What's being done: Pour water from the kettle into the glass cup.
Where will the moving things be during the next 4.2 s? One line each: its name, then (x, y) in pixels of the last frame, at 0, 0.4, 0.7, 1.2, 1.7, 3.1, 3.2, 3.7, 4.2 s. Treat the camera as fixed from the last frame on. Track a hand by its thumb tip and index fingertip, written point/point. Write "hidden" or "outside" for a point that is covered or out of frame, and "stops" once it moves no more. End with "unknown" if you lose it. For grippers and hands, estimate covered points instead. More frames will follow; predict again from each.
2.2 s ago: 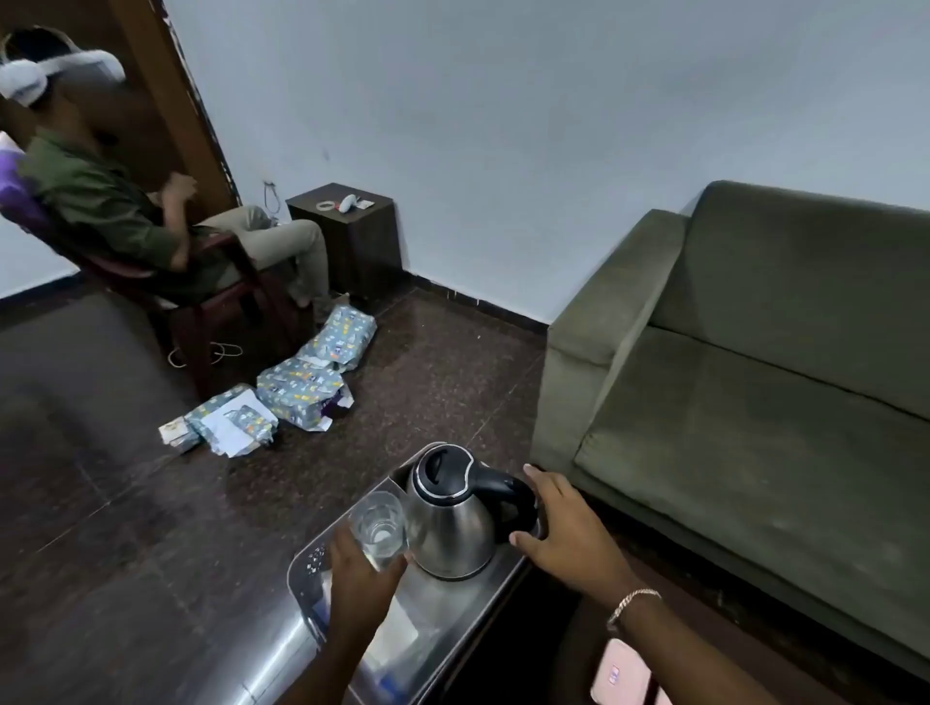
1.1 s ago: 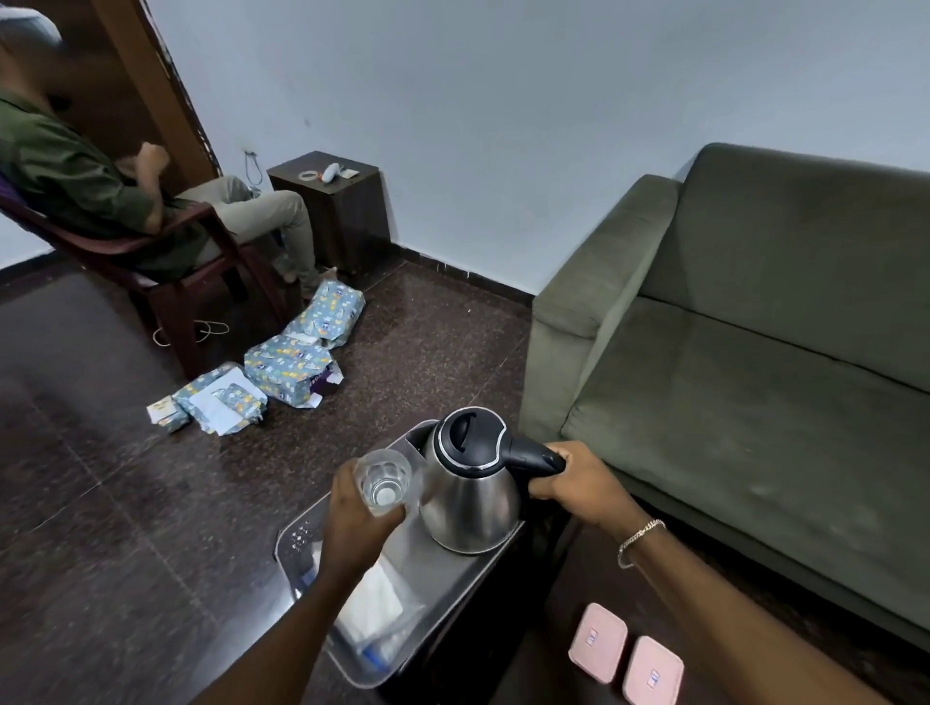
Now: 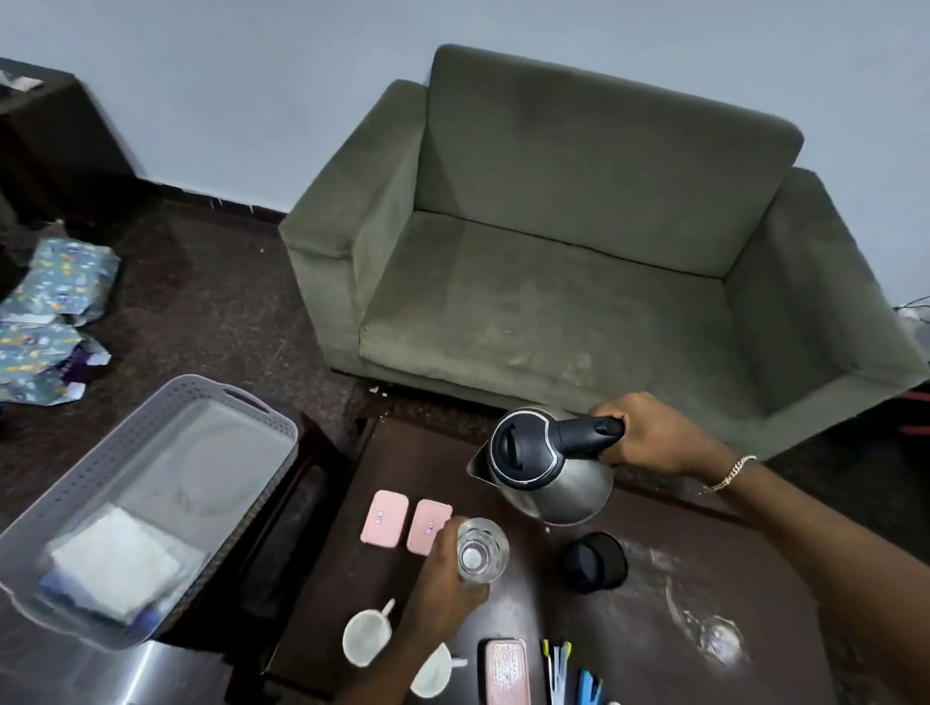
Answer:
steel electric kettle: (549, 465) (588, 484) (597, 492) (596, 492) (600, 494) (617, 491) stops
clear drinking glass: (480, 551) (508, 553) stops
left hand: (485, 591)/(480, 524) (512, 592)/(505, 532) (513, 590)/(505, 529) (512, 587)/(501, 530) (515, 589)/(502, 530) stops
right hand: (607, 456)/(614, 444) (634, 469)/(635, 458) (633, 477)/(635, 470) (626, 478)/(625, 474) (636, 481)/(634, 479) (645, 476)/(645, 476) (646, 476)/(645, 476) (647, 469)/(649, 469) (654, 468)/(654, 465)

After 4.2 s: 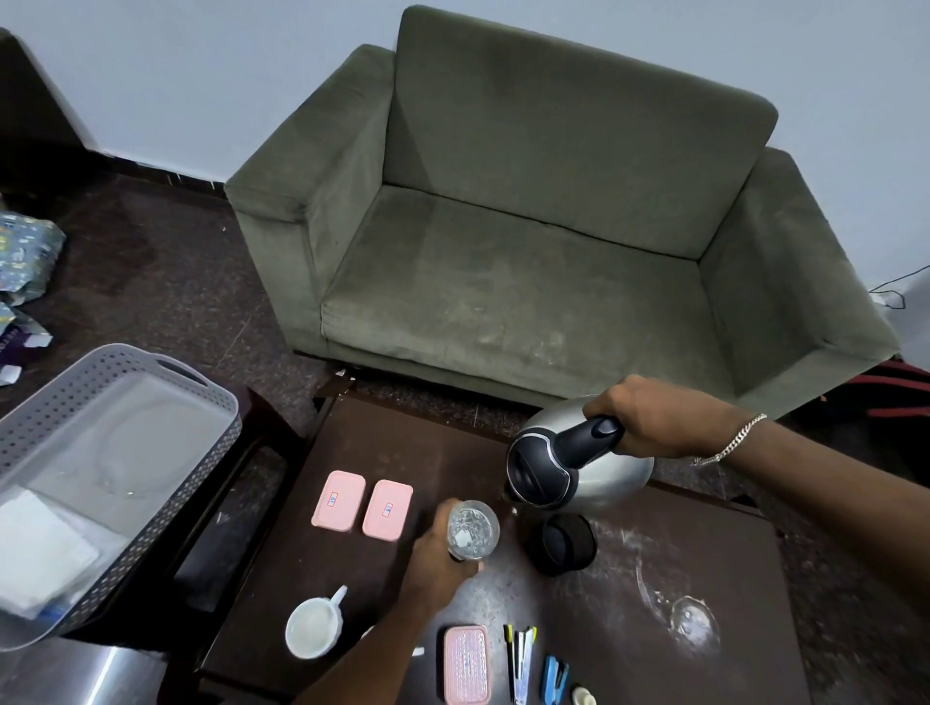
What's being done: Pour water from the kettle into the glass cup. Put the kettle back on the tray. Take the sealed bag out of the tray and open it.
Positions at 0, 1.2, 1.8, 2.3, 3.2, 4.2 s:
steel electric kettle: (574, 458) (438, 410) (103, 377) (100, 404) (106, 408) (106, 408)
clear zip bag with blue seal: (44, 557) (44, 557) (44, 557) (44, 557) (44, 557) (161, 503)
white tissue: (38, 549) (38, 549) (38, 549) (38, 549) (38, 549) (215, 470)
left hand: (481, 569)/(464, 506) (413, 475)/(385, 392) (55, 436)/(26, 351) (54, 453)/(25, 380) outside (47, 507)/(81, 514)
right hand: (620, 434)/(619, 430) (511, 400)/(512, 389) (175, 379)/(180, 364) (161, 414)/(150, 394) (72, 535)/(77, 502) (171, 504)/(181, 477)

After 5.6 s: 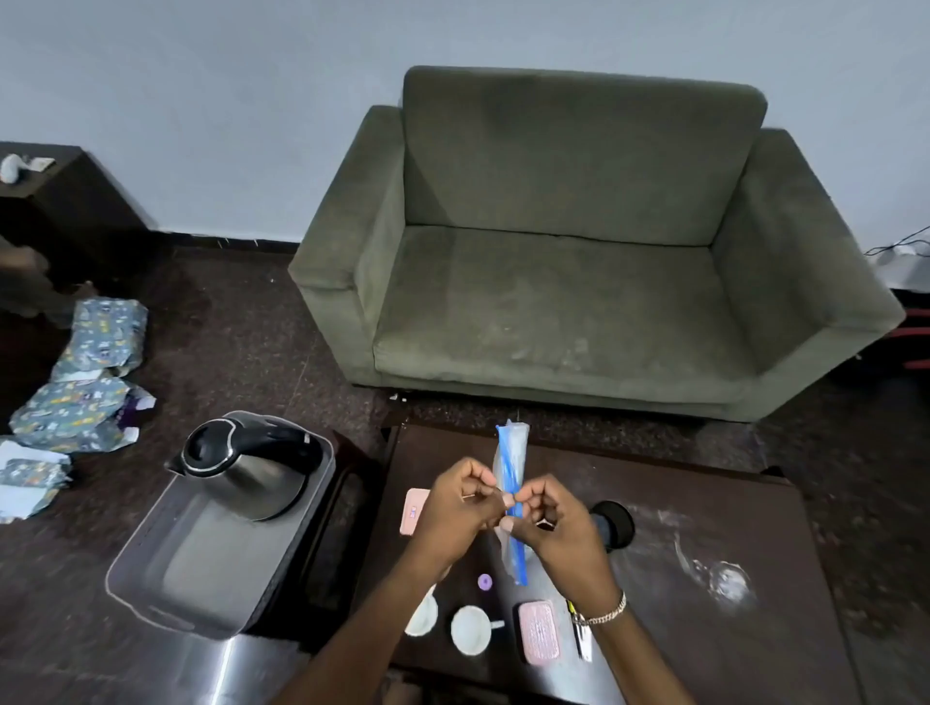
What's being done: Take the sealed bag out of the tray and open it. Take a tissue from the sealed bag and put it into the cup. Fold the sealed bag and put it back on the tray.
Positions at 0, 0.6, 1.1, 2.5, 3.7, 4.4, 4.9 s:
clear zip bag with blue seal: (511, 487) (547, 516) (558, 501) (523, 508) (518, 513) (550, 467) (562, 473)
white tissue: hidden hidden hidden (647, 514) (621, 527) stops
left hand: (511, 498)/(492, 489) (514, 520)/(537, 477) (536, 550)/(583, 494) (496, 503)/(510, 465) (495, 504)/(493, 465) (542, 473)/(510, 428) (548, 486)/(549, 445)
right hand: (502, 523)/(515, 504) (585, 516)/(580, 520) (554, 510)/(548, 502) (690, 518)/(687, 514) (523, 559)/(542, 520) (622, 468)/(661, 409) (615, 503)/(619, 454)

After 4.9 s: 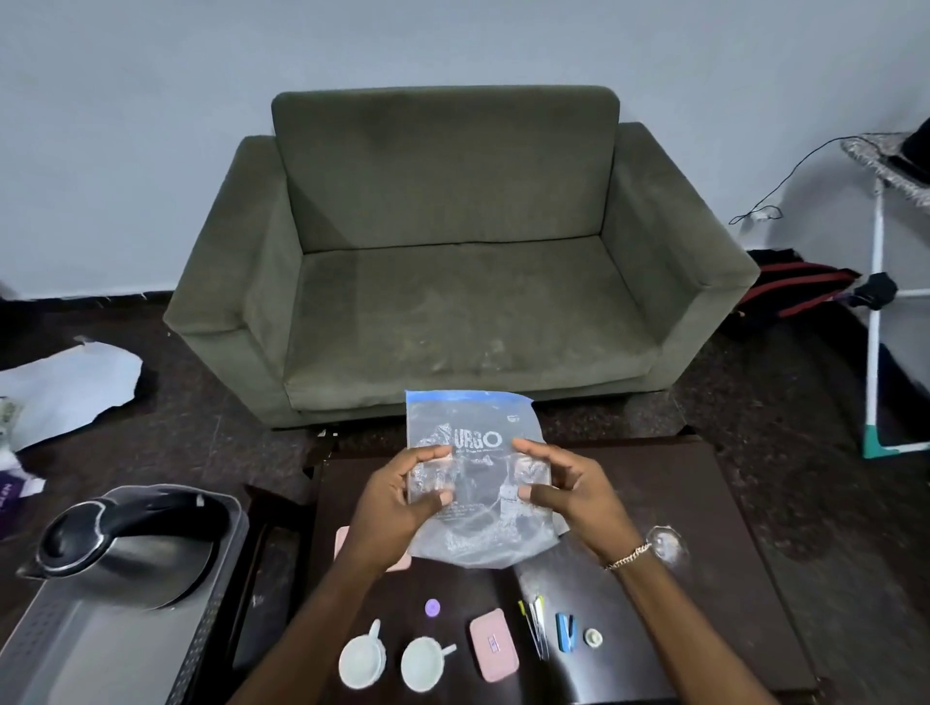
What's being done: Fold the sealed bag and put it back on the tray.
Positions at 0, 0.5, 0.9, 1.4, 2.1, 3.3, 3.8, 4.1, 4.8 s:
clear zip bag with blue seal: (478, 477) (484, 503) (487, 501) (483, 511) (357, 542) (73, 694) (95, 692) (102, 692) (89, 693)
left hand: (453, 494)/(448, 452) (442, 486)/(442, 473) (437, 472)/(436, 476) (458, 516)/(466, 504) (320, 573)/(333, 510) outside/(53, 681) outside/(108, 651) outside/(109, 644) (91, 703)/(94, 651)
right hand: (522, 496)/(517, 446) (526, 494)/(528, 479) (530, 486)/(542, 494) (513, 474)/(517, 440) (386, 555)/(360, 507) (103, 683)/(103, 680) outside outside/(129, 696) (120, 702)/(120, 687)

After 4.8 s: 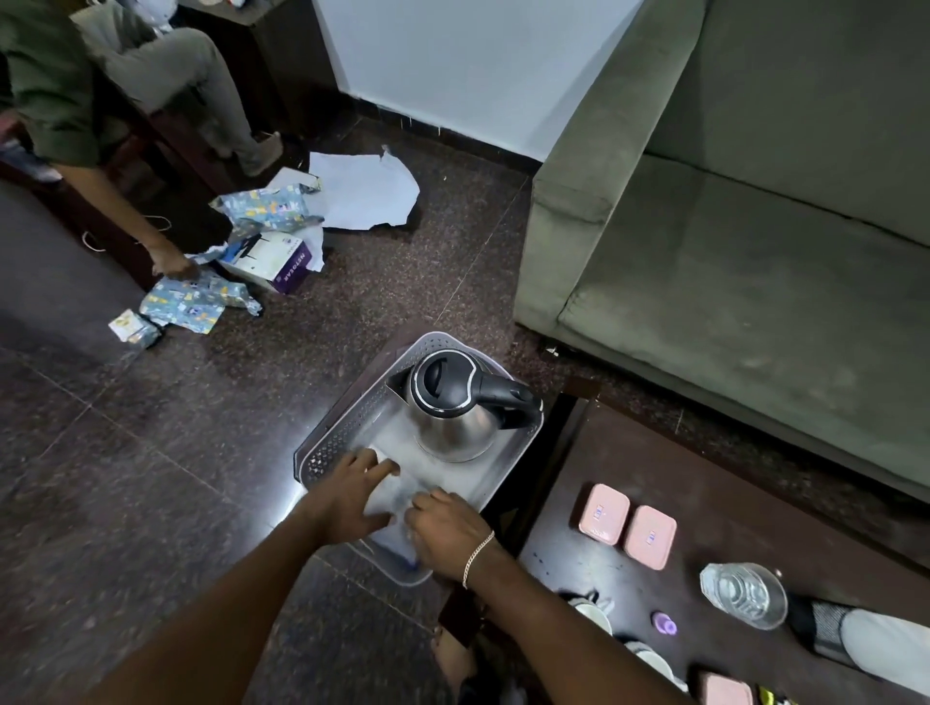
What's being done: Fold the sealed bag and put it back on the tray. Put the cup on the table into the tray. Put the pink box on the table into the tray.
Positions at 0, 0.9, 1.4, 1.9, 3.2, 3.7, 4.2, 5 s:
white mug: (591, 616) (590, 631) (590, 627) (527, 589) (394, 420) stops
white mug: (654, 663) (641, 660) (636, 662) (583, 608) (463, 481) stops
small pink box: (650, 536) (650, 536) (650, 536) (650, 536) (650, 536) (650, 536) (656, 528) (628, 537)
left hand: (394, 519)/(399, 473) (601, 682)/(606, 606) (587, 652)/(617, 635) (540, 647)/(545, 580) (381, 442)/(398, 406) (428, 461)/(411, 447) (568, 504)/(549, 492) (590, 532)/(619, 489)
right hand: (416, 537)/(415, 521) (647, 674)/(660, 636) (639, 692)/(644, 644) (584, 665)/(590, 602) (475, 513)/(469, 502) (492, 506)/(515, 502) (637, 568)/(644, 548) (649, 577)/(657, 520)

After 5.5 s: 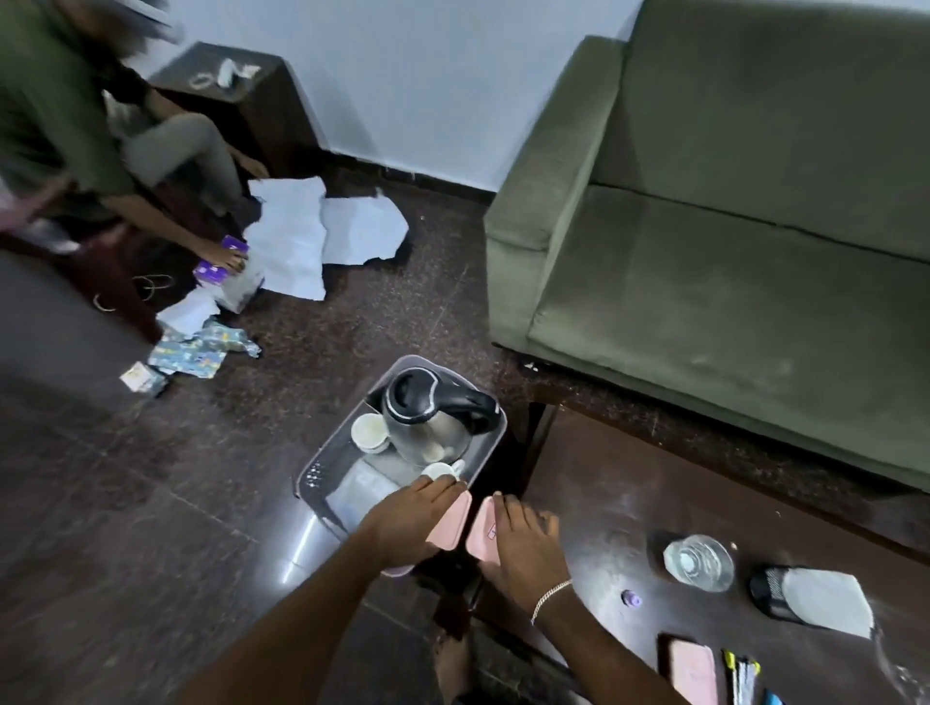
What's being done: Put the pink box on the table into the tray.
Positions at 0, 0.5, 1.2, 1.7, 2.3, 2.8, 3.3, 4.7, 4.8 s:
small pink box: (449, 519) (374, 513) (375, 510) (377, 510) (381, 510) (381, 510) (381, 510) hidden hidden
small pink box: (485, 529) (397, 530) (400, 528) (413, 527) stops
larger pink case: (693, 673) (693, 673) (693, 673) (693, 673) (683, 670) (683, 676) (550, 598) (327, 479) (316, 478)
small purple cap: (631, 597) (631, 597) (631, 597) (631, 597) (631, 597) (633, 604) (493, 542) hidden hidden
left hand: (438, 548)/(463, 481) (361, 534)/(391, 478) (351, 527)/(391, 481) (399, 538)/(400, 503) (607, 600)/(599, 565) (637, 610)/(633, 602) (500, 541)/(492, 545) (305, 474)/(305, 473) (305, 469)/(302, 464)
right hand: (487, 588)/(502, 519) (383, 573)/(404, 522) (385, 571)/(409, 545) (480, 591)/(501, 570) outside/(669, 648) outside/(669, 644) (548, 646)/(545, 570) (310, 497)/(337, 453) (301, 494)/(330, 457)

